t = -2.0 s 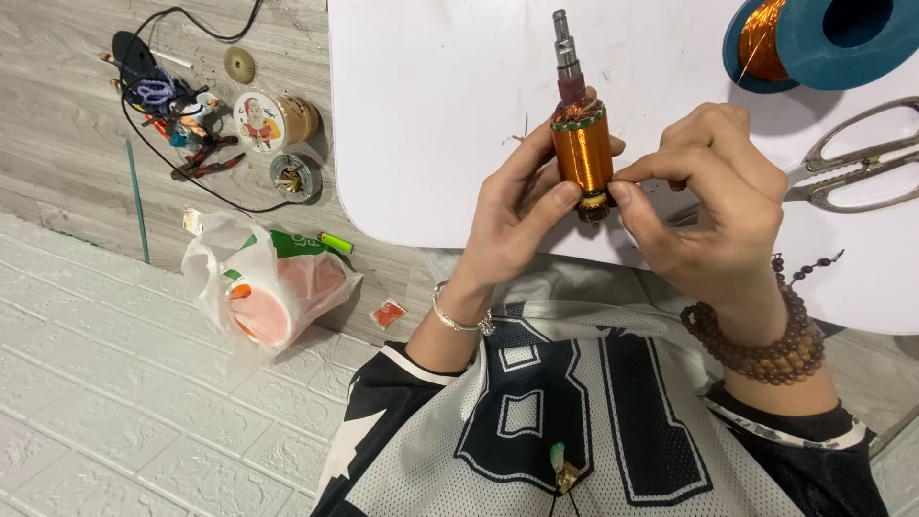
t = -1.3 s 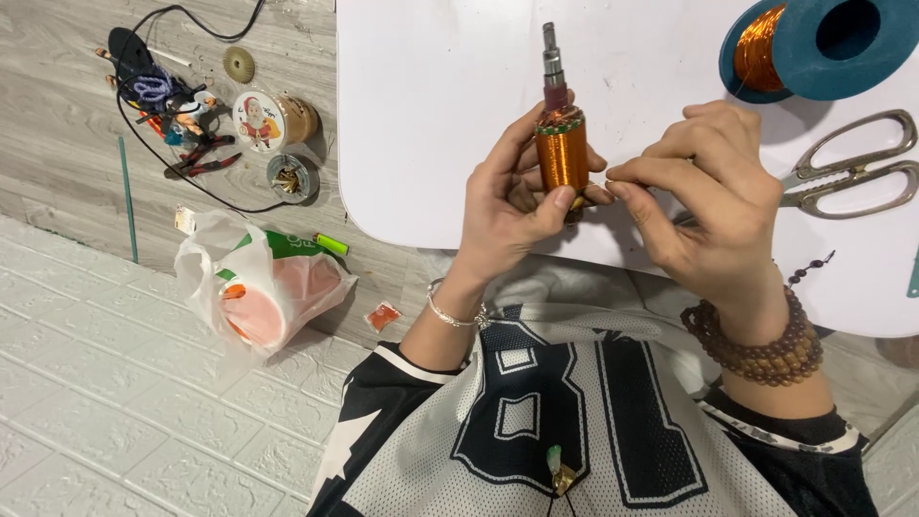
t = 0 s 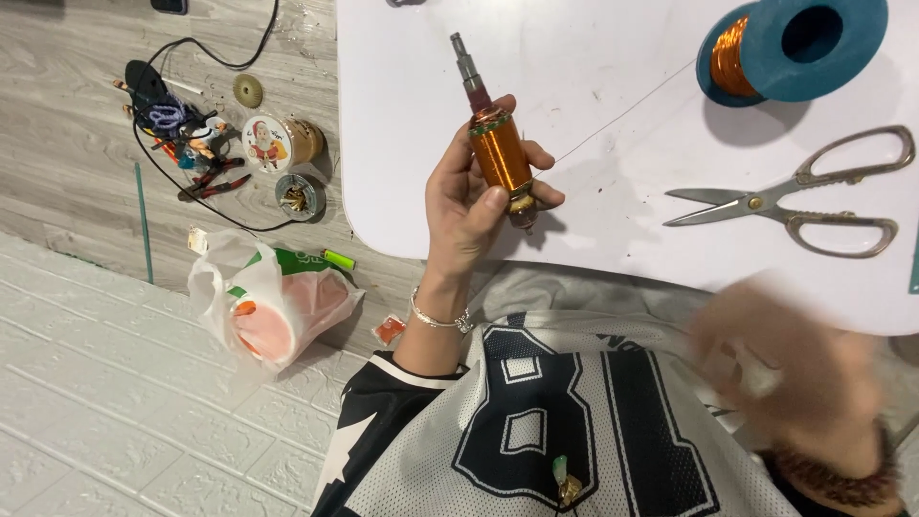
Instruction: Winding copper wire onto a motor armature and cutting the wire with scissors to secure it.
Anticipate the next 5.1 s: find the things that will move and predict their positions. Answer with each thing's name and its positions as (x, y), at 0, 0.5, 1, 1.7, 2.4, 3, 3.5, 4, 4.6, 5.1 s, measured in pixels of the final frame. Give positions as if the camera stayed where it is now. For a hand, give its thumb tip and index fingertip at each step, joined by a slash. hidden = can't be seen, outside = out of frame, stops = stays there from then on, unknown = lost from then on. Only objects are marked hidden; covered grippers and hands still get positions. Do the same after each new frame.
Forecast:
copper-wound motor armature: (498, 149) (489, 146) (470, 138) (467, 133) (462, 133) (464, 136) (469, 138) stops
metal scissors: (768, 203) (768, 203) (766, 208) (767, 217) (780, 193) (766, 222) (576, 236) (550, 207) stops
left hand: (506, 191)/(510, 113) (502, 187)/(497, 107) (487, 173)/(463, 102) (480, 163)/(463, 101) (474, 165)/(461, 104) (474, 169)/(462, 107) (480, 173)/(455, 108) stops
right hand: (720, 357)/(724, 330) (658, 414)/(669, 395) (832, 252)/(820, 213) (822, 260)/(844, 199) (812, 254)/(839, 225) (799, 287)/(825, 243) (583, 250)/(571, 286) (538, 291)/(563, 264) (519, 271)/(552, 262) (526, 258)/(557, 268)

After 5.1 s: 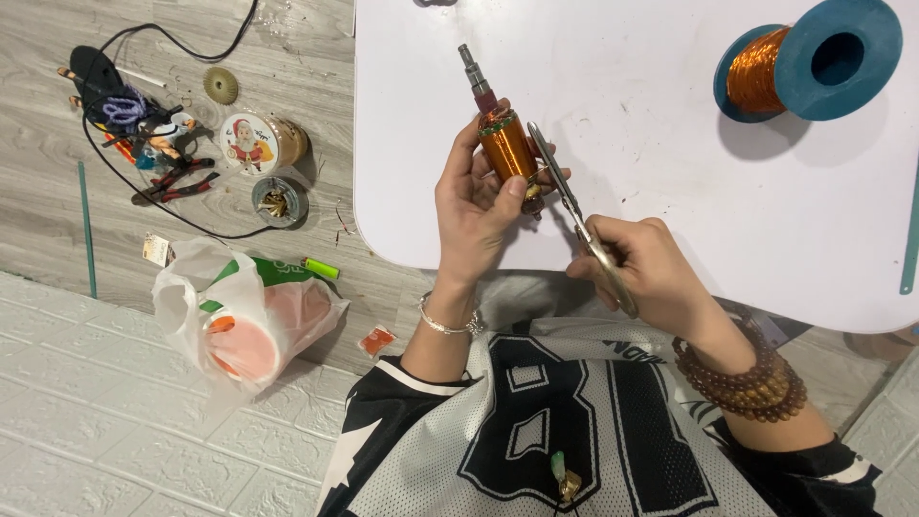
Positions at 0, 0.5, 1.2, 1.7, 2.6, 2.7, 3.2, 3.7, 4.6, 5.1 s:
copper-wound motor armature: (505, 146) (507, 205) (554, 249) (578, 244) (590, 214) (588, 214) (597, 220) stops
metal scissors: (577, 217) (674, 202) (674, 189) stops
left hand: (522, 183)/(493, 116) (531, 246)/(513, 165) (584, 297)/(555, 211) (598, 291)/(583, 205) (603, 255)/(589, 171) (608, 258)/(592, 172) (611, 264)/(601, 181) (615, 262)/(601, 176) (618, 264)/(582, 192) (619, 266)/(590, 182)
right hand: (560, 269)/(586, 278) (672, 240)/(716, 233) (619, 281)/(630, 273) (617, 274)/(620, 268) (630, 249)/(641, 243) (627, 252)/(639, 245) (624, 259)/(633, 247) (628, 254)/(632, 236) (630, 255)/(654, 236) (639, 251)/(635, 247)

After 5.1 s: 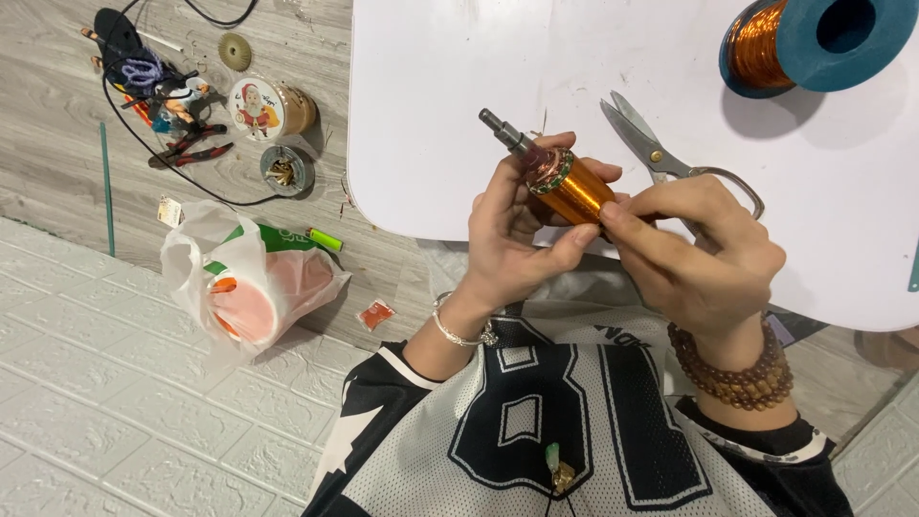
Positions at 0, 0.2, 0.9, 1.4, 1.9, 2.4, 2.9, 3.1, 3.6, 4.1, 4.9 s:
copper-wound motor armature: (569, 187) (572, 186) (567, 182) (599, 196) (585, 193) (580, 198) (585, 202) (587, 201) (586, 208) (583, 204) (588, 191)
left hand: (593, 231)/(570, 144) (597, 234)/(578, 147) (595, 225)/(573, 140) (597, 247)/(595, 144) (602, 246)/(576, 145) (605, 240)/(572, 155) (604, 242)/(575, 159) (607, 235)/(578, 157) (608, 247)/(577, 171) (605, 247)/(563, 171) (611, 242)/(579, 147)
right hand: (615, 217)/(610, 212) (612, 221)/(615, 212) (608, 225)/(617, 209) (621, 232)/(610, 212) (618, 226)/(620, 219) (618, 219)/(630, 222) (617, 220)/(631, 225) (621, 217)/(632, 218) (627, 226)/(636, 235) (638, 230)/(645, 220) (638, 237)/(636, 228)

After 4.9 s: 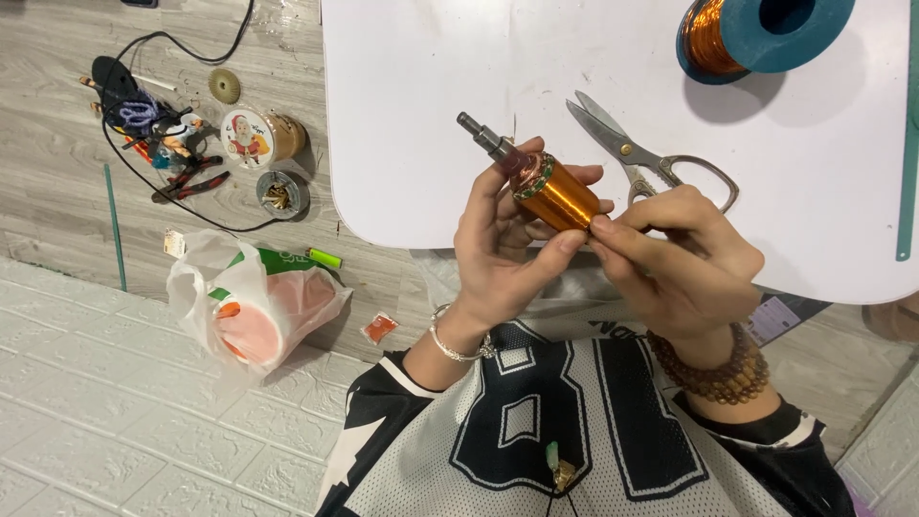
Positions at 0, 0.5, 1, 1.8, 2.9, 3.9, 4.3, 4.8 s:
copper-wound motor armature: (551, 190) (550, 186) (549, 184) (558, 203) (555, 198) (561, 215) (568, 216) (561, 207)
left hand: (578, 237)/(539, 148) (576, 230)/(537, 147) (578, 228)/(533, 148) (590, 241)/(539, 169) (581, 238)/(538, 164) (590, 255)/(541, 183) (597, 250)/(551, 182) (592, 245)/(541, 175)
right hand: (604, 230)/(601, 222) (596, 215)/(608, 215) (593, 212)/(607, 208) (612, 217)/(621, 209) (605, 232)/(614, 224) (608, 235)/(613, 245) (623, 228)/(627, 228) (608, 230)/(622, 226)

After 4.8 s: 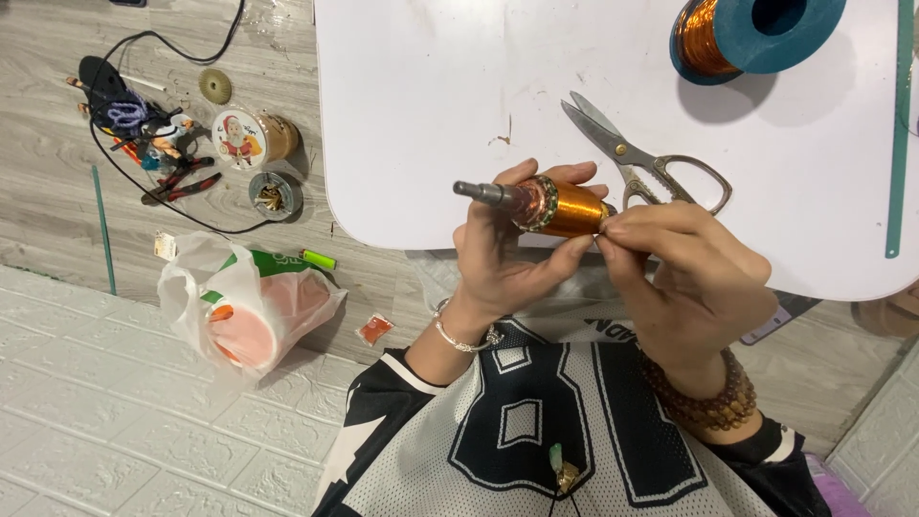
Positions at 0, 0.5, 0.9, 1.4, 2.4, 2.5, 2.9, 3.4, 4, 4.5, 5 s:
copper-wound motor armature: (557, 207) (556, 205) (556, 205) (560, 203) (582, 197) (582, 196) (584, 196) (584, 196) (588, 195) (593, 200) (596, 202)
left hand: (588, 245)/(537, 176) (588, 245)/(540, 173) (588, 247)/(542, 172) (590, 242)/(543, 168) (607, 247)/(578, 149) (607, 247)/(577, 150) (607, 249)/(583, 149) (605, 248)/(580, 149) (600, 243)/(584, 149) (607, 248)/(593, 150) (609, 251)/(590, 151)
right hand: (604, 230)/(618, 226) (612, 227)/(624, 219) (609, 237)/(613, 233) (610, 243)/(608, 237) (627, 238)/(637, 228) (627, 238)/(640, 231) (627, 235)/(637, 232) (625, 243)/(628, 230) (628, 242)/(627, 230) (629, 247)/(630, 234) (632, 247)/(634, 237)

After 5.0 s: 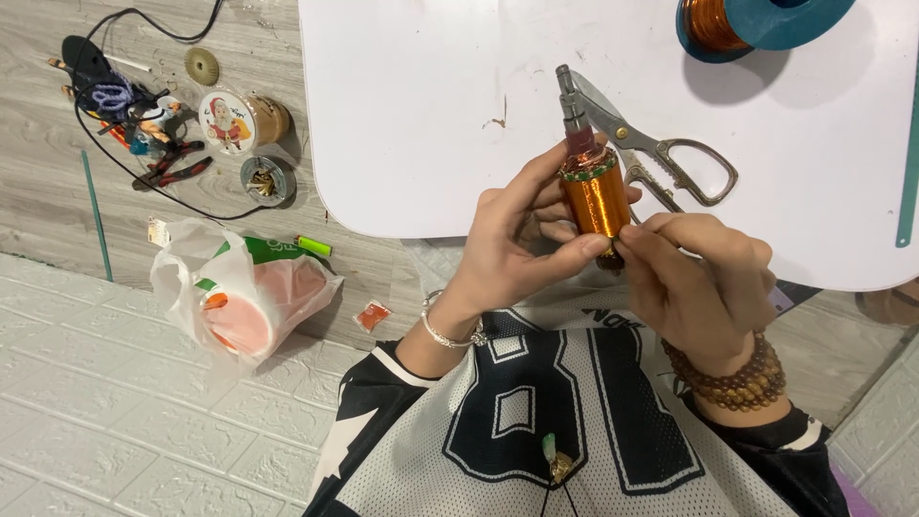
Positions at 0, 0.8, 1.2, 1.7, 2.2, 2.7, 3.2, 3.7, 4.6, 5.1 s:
copper-wound motor armature: (595, 192) (585, 208) (582, 207) (578, 206) (578, 208) (588, 220) (586, 225) (570, 221) (566, 207) (555, 216)
left hand: (607, 244)/(588, 138) (602, 253)/(572, 172) (602, 255)/(569, 177) (600, 253)/(566, 175) (610, 251)/(567, 178) (616, 258)/(571, 182) (614, 265)/(572, 187) (602, 262)/(561, 187) (596, 258)/(552, 169) (588, 266)/(546, 183)
right hand: (631, 240)/(634, 230) (635, 242)/(646, 238) (631, 246)/(634, 247) (625, 249)/(635, 240) (625, 241)/(634, 236) (624, 238)/(629, 241) (628, 249)/(630, 246) (633, 256)/(633, 257) (632, 251)/(629, 246) (639, 247)/(634, 244)

